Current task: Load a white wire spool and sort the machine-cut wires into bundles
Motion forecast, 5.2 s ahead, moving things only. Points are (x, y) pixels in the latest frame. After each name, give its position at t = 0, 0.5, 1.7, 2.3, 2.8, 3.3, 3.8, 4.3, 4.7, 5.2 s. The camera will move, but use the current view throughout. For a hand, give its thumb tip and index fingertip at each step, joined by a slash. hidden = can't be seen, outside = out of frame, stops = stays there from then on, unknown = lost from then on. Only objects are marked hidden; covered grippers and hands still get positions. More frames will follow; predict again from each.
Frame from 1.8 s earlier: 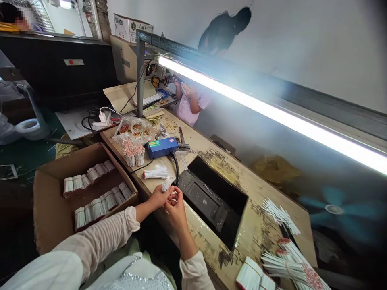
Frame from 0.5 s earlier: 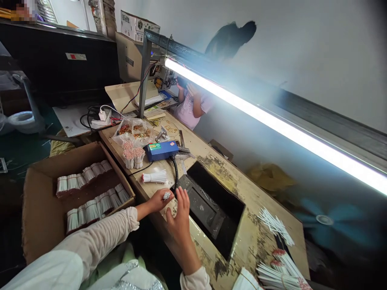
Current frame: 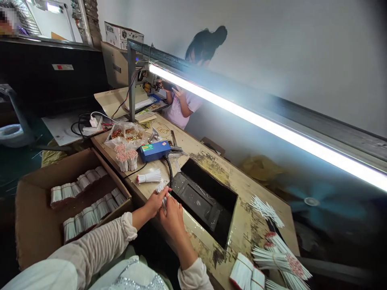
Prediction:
bundle of white wires: (163, 193) (164, 195) (155, 198) (163, 193) (163, 196) (161, 190) (161, 189) (162, 200) (159, 187) (142, 192)
left hand: (169, 186)/(169, 195) (175, 200)/(172, 200) (161, 184)/(158, 199) (172, 193)/(168, 196) (171, 197)/(169, 199) (170, 190)/(170, 196) (170, 186)/(175, 191) (171, 201)/(175, 208) (166, 185)/(166, 193) (151, 184)/(148, 197)

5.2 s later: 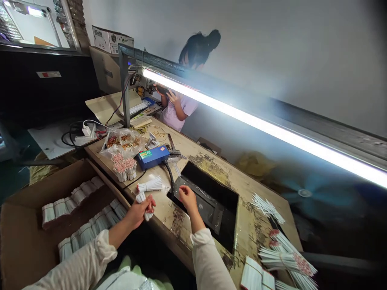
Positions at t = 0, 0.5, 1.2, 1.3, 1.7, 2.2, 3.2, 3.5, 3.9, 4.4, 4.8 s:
bundle of white wires: (144, 205) (127, 212) (151, 214) (150, 216) (149, 219) (150, 218) (147, 221) (149, 221) (148, 220) (149, 220) (150, 216)
flat metal scraper strip: (178, 170) (183, 168) (198, 192) (197, 192) (197, 193) (205, 198) (197, 193) (204, 201) (214, 212) (202, 183) (175, 167)
left hand: (153, 195)/(150, 209) (138, 201)/(138, 216) (161, 204)/(160, 215) (161, 206)/(159, 217) (159, 208)/(158, 220) (161, 208)/(158, 220) (158, 211)/(156, 223) (160, 212)/(156, 225) (160, 212)/(158, 223) (160, 210)/(158, 222) (163, 208)/(159, 219)
right hand: (179, 189)/(179, 188) (183, 171)/(184, 174) (201, 195)/(201, 197) (199, 194)/(199, 196) (199, 195)/(200, 197) (213, 205)/(210, 203) (198, 195)/(201, 197) unknown

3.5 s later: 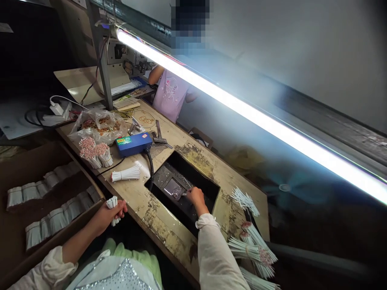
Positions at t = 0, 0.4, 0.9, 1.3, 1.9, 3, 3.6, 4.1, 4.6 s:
bundle of white wires: (114, 210) (114, 210) (115, 209) (113, 206) (128, 212) (176, 199) (150, 200) (138, 197) (132, 200)
flat metal scraper strip: (184, 191) (192, 201) (183, 173) (156, 155) stops
left hand: (127, 201)/(123, 214) (127, 201)/(125, 212) (128, 199)/(126, 211) (127, 198)/(125, 209) (142, 224)/(136, 225) (141, 195)/(139, 198) (152, 192)/(163, 190) (145, 188)/(150, 182) (140, 189)/(136, 201)

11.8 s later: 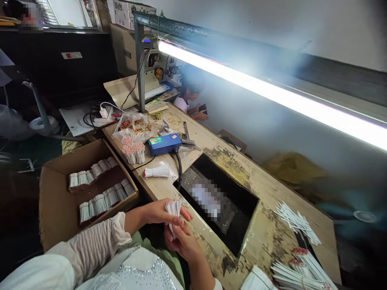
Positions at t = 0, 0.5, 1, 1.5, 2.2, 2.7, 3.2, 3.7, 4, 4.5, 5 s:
bundle of white wires: (174, 216) (172, 209) (166, 189) (167, 198) (172, 209) (172, 205) (169, 204) (167, 185) (169, 188) (168, 189) (173, 196)
left hand: (183, 223)/(188, 221) (184, 215)/(185, 216) (175, 189)/(175, 195) (178, 197)/(175, 209) (186, 210)/(181, 220) (182, 200)/(189, 201) (179, 203)/(185, 201) (176, 182)/(176, 191) (179, 189)/(179, 193) (177, 189)/(177, 194) (180, 184)/(186, 184)
right hand: (174, 222)/(169, 228) (167, 216)/(168, 226) unknown

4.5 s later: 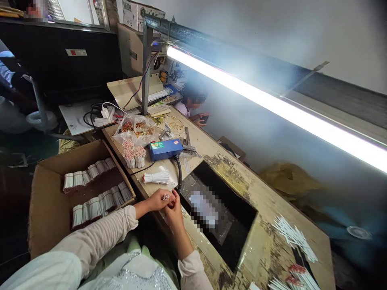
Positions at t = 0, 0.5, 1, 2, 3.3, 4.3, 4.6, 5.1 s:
bundle of white wires: (167, 197) (173, 206) (181, 206) (206, 210) (208, 209) (174, 209) (168, 200) (169, 212)
left hand: (176, 199)/(176, 204) (181, 195)/(186, 194) (188, 200)/(193, 206) (166, 203)/(166, 199) (165, 203)/(166, 201) (185, 202)/(192, 206) (177, 204)/(179, 206) (180, 213)/(179, 221)
right hand: (165, 203)/(173, 191) (177, 205)/(171, 198) unknown

